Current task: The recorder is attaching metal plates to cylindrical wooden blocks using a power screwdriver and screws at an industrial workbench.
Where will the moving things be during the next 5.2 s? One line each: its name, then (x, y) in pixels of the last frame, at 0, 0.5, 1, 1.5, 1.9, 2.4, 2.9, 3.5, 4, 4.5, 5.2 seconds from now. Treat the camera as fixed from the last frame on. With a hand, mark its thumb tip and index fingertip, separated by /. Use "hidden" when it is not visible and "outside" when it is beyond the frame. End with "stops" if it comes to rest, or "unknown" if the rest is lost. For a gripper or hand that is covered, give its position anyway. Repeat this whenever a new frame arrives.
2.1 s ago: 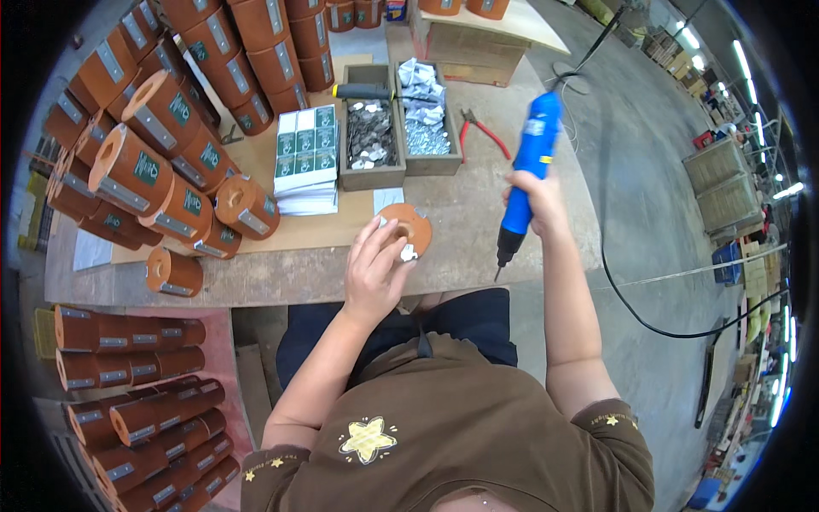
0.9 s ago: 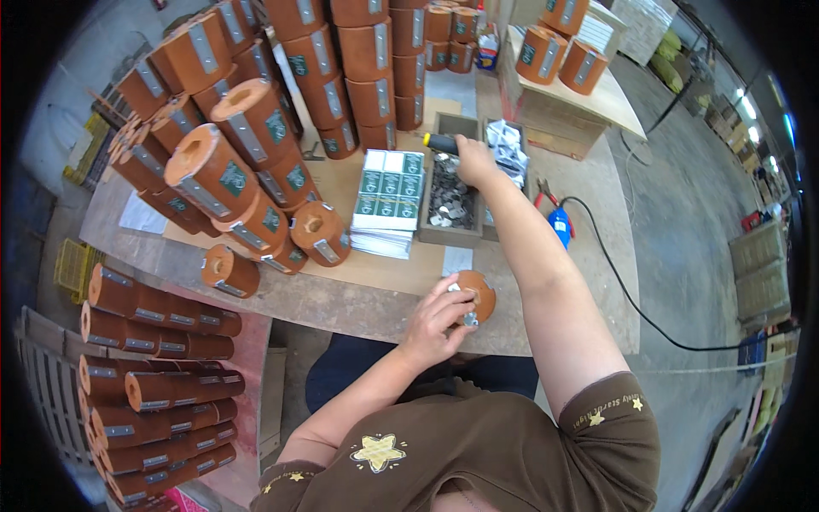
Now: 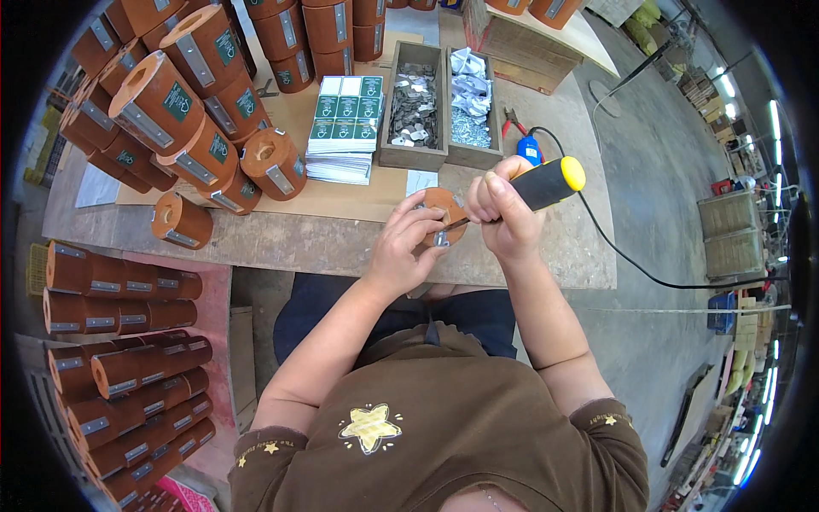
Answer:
black and yellow hand screwdriver: (537, 187) (535, 194) (509, 195) (501, 187) (494, 204) (489, 214) (521, 194) (527, 200) (533, 192) (584, 192) (469, 39)
right hand: (491, 181)/(501, 185) (491, 192)/(504, 195) (460, 210)/(478, 205) (488, 165)/(507, 157) (499, 166)/(512, 181) (468, 210)/(488, 214) (521, 199)/(532, 199) (522, 205)/(525, 199) (518, 192)/(521, 191) (624, 170)/(617, 177) (442, 35)/(462, 37)

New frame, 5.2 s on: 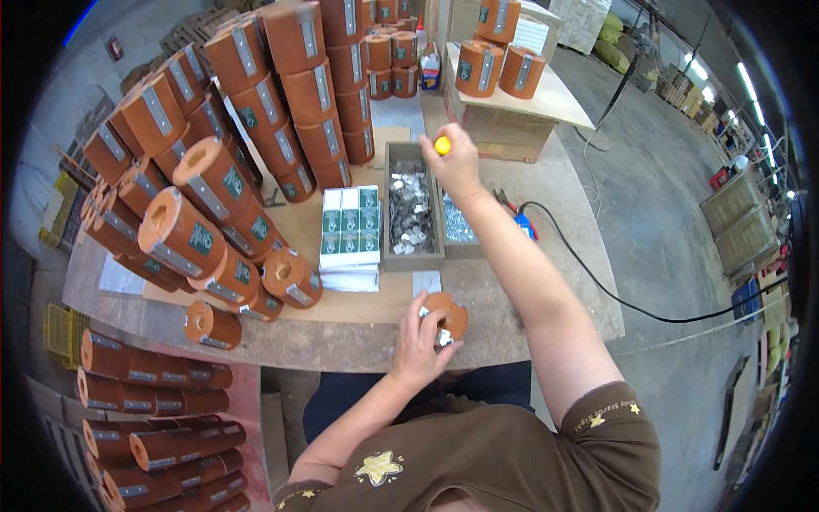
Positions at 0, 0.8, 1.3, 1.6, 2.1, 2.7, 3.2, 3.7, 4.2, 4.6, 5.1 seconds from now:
blue electric screwdriver: (526, 227) (526, 227) (526, 227) (528, 262) (542, 275) (569, 268) (581, 285) (641, 320) (633, 368) (642, 372) (763, 407)
black and yellow hand screwdriver: (444, 146) (417, 167) stops
small screw: hidden hidden hidden hidden hidden hidden hidden (478, 359) (472, 386) (474, 391) hidden
left hand: (457, 343)/(443, 313) (443, 348)/(435, 326) (444, 349)/(440, 327) (441, 348)/(443, 318) (471, 229)/(468, 221) (455, 230)/(455, 225) (469, 234)/(464, 234) (469, 371)/(471, 381) (467, 388)/(474, 399) (468, 396)/(468, 409) (453, 394)/(461, 402)
right hand: (421, 142)/(439, 140) (417, 185)/(429, 168) (493, 223)/(503, 210) (511, 275)/(533, 259) (530, 284)/(518, 270) (535, 278)/(524, 276) (526, 275)/(518, 271) (640, 270)/(624, 247) (646, 322)/(637, 286) (648, 338)/(640, 293) (593, 373)/(625, 311)

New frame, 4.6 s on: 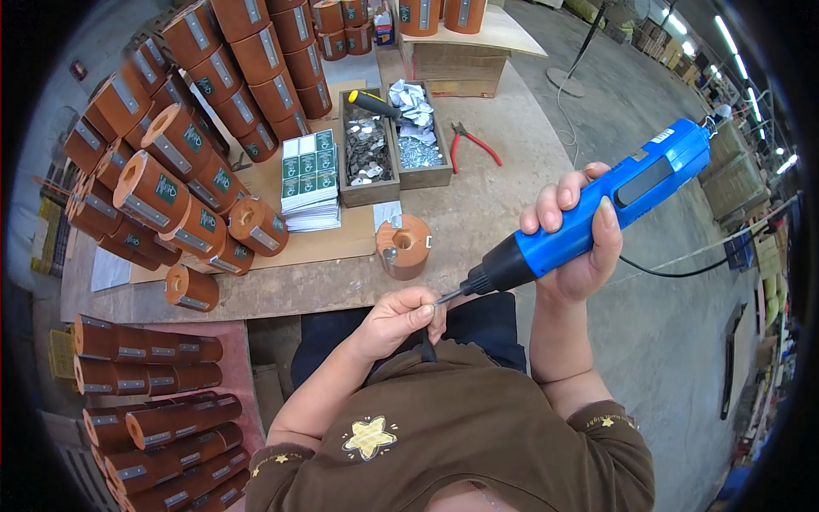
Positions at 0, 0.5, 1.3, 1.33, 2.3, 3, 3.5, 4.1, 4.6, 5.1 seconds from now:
blue electric screwdriver: (594, 212) (733, 215) (650, 214) (655, 215) (728, 232) (723, 232) (631, 241) (614, 229) (608, 208) (612, 185)
small screw: (435, 303) hidden hidden hidden hidden hidden (461, 271) (461, 267) (464, 257) (477, 239)
left hand: (428, 308)/(433, 325) (413, 309)/(425, 319) (422, 311)/(424, 330) (424, 313)/(426, 334) (418, 324)/(431, 319) (430, 327)/(437, 328) (420, 275)/(399, 237) (407, 275)/(396, 249) (404, 280)/(399, 256) (394, 180)/(383, 171)
right hand: (612, 210)/(592, 163) (549, 247)/(574, 179) (484, 282)/(500, 181) (487, 287)/(499, 182) (551, 284)/(542, 191) (553, 292)/(539, 196) (642, 268)/(650, 180) (632, 252)/(640, 172) (624, 235)/(627, 164) (619, 220)/(619, 157)

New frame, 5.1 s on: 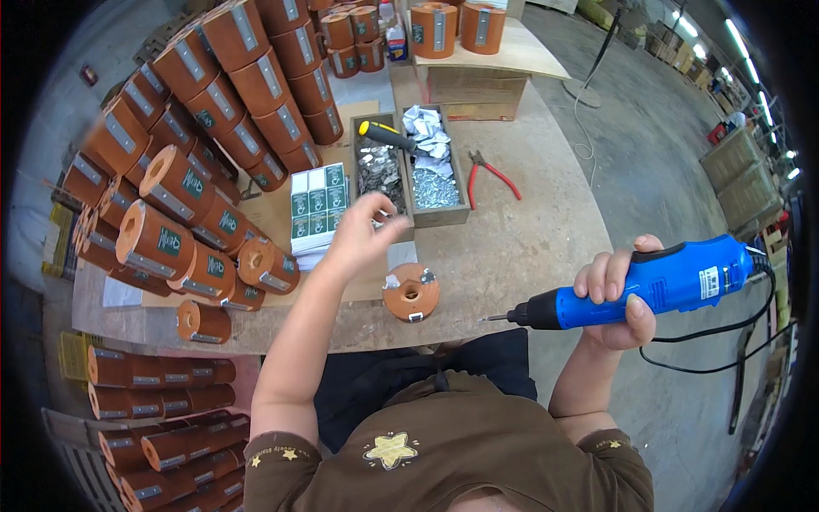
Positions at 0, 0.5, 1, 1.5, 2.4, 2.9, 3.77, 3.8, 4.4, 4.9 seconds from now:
blue electric screwdriver: (633, 289) (660, 287) (663, 294) (637, 314) (604, 303) (573, 299) (527, 283) (527, 282) (513, 267) (509, 265)
small screw: (485, 319) (544, 324) (564, 345) (482, 341) (450, 340) (418, 337) hidden hidden hidden hidden
left hand: (401, 227)/(389, 217) (380, 201)/(376, 200) (373, 179)/(369, 182) (414, 296)/(415, 286) (422, 323)/(418, 306) stops
right hand: (635, 304)/(643, 229) (618, 311)/(637, 242) (613, 315)/(631, 245) (640, 330)/(653, 247) (607, 317)/(613, 233) (558, 314)/(572, 226) (460, 301)/(488, 228) (459, 300)/(487, 228) (429, 298)/(445, 236) (425, 296)/(438, 238)

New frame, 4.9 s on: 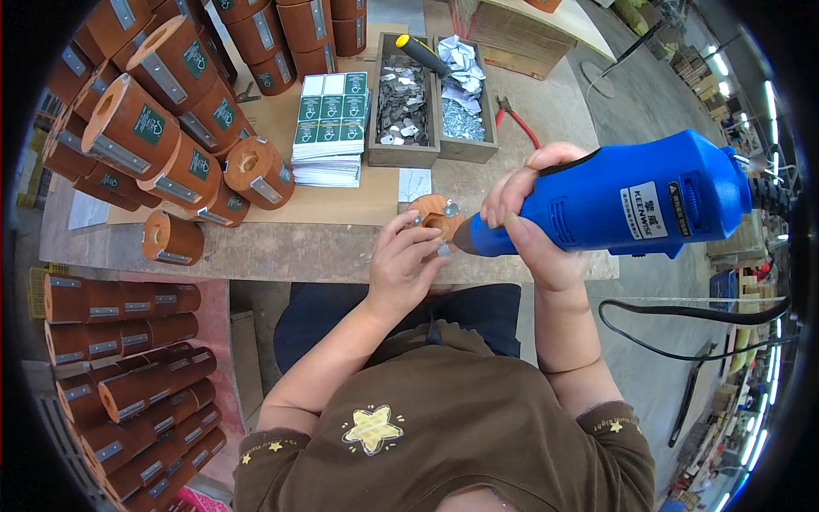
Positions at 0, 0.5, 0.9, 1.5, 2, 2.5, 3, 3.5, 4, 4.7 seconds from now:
blue electric screwdriver: (607, 205) (604, 199) (598, 204) (596, 203) (594, 209) (581, 194) (617, 212) (545, 215) (534, 218) (533, 219)
left hand: (441, 258)/(438, 242) (440, 259)/(437, 244) (441, 259)/(436, 246) (440, 260)/(437, 244) (441, 260)/(438, 244) (438, 256)/(435, 239) (435, 258)/(435, 239) (430, 260)/(413, 221) (438, 255)/(414, 205) (439, 252)/(413, 218)
right hand: (499, 219)/(531, 155) (497, 216)/(528, 154) (490, 224)/(509, 167) (482, 228)/(499, 198) (478, 224)/(511, 172) (466, 212)/(497, 162) (609, 207)/(612, 162) (555, 197)/(547, 190) (536, 202)/(532, 195) (536, 203)/(533, 195)

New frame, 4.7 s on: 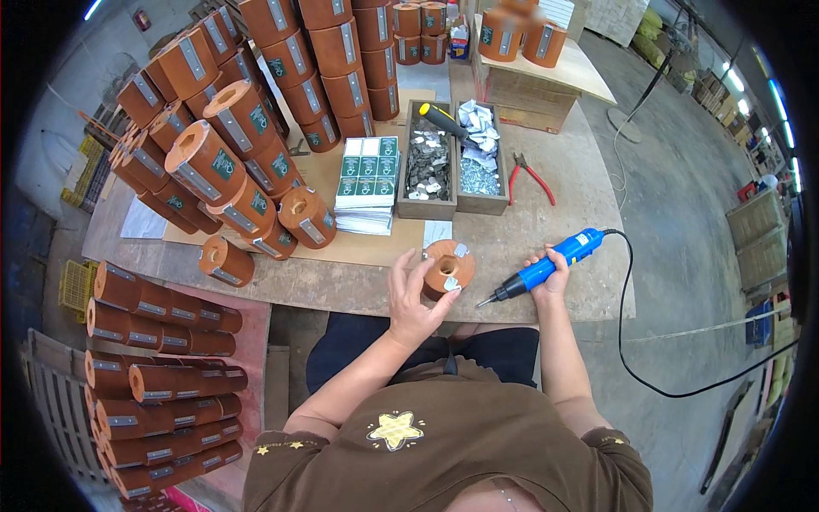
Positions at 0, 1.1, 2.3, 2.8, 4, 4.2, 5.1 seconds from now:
brown cylindrical wooden block: (448, 269) (125, 101) (142, 103) (142, 103) hidden hidden hidden
brown cylindrical wooden block: (307, 216) (307, 216) (307, 216) (309, 213) (456, 275) (445, 280) (445, 280)
small metal plate: (452, 284) (124, 91) hidden hidden hidden hidden hidden
left hand: (454, 292)/(431, 261) (136, 95)/(117, 95) (312, 228)/(300, 208) (330, 231)/(307, 210) (473, 274)/(467, 243) (482, 199)/(478, 186) (472, 192)/(471, 188)

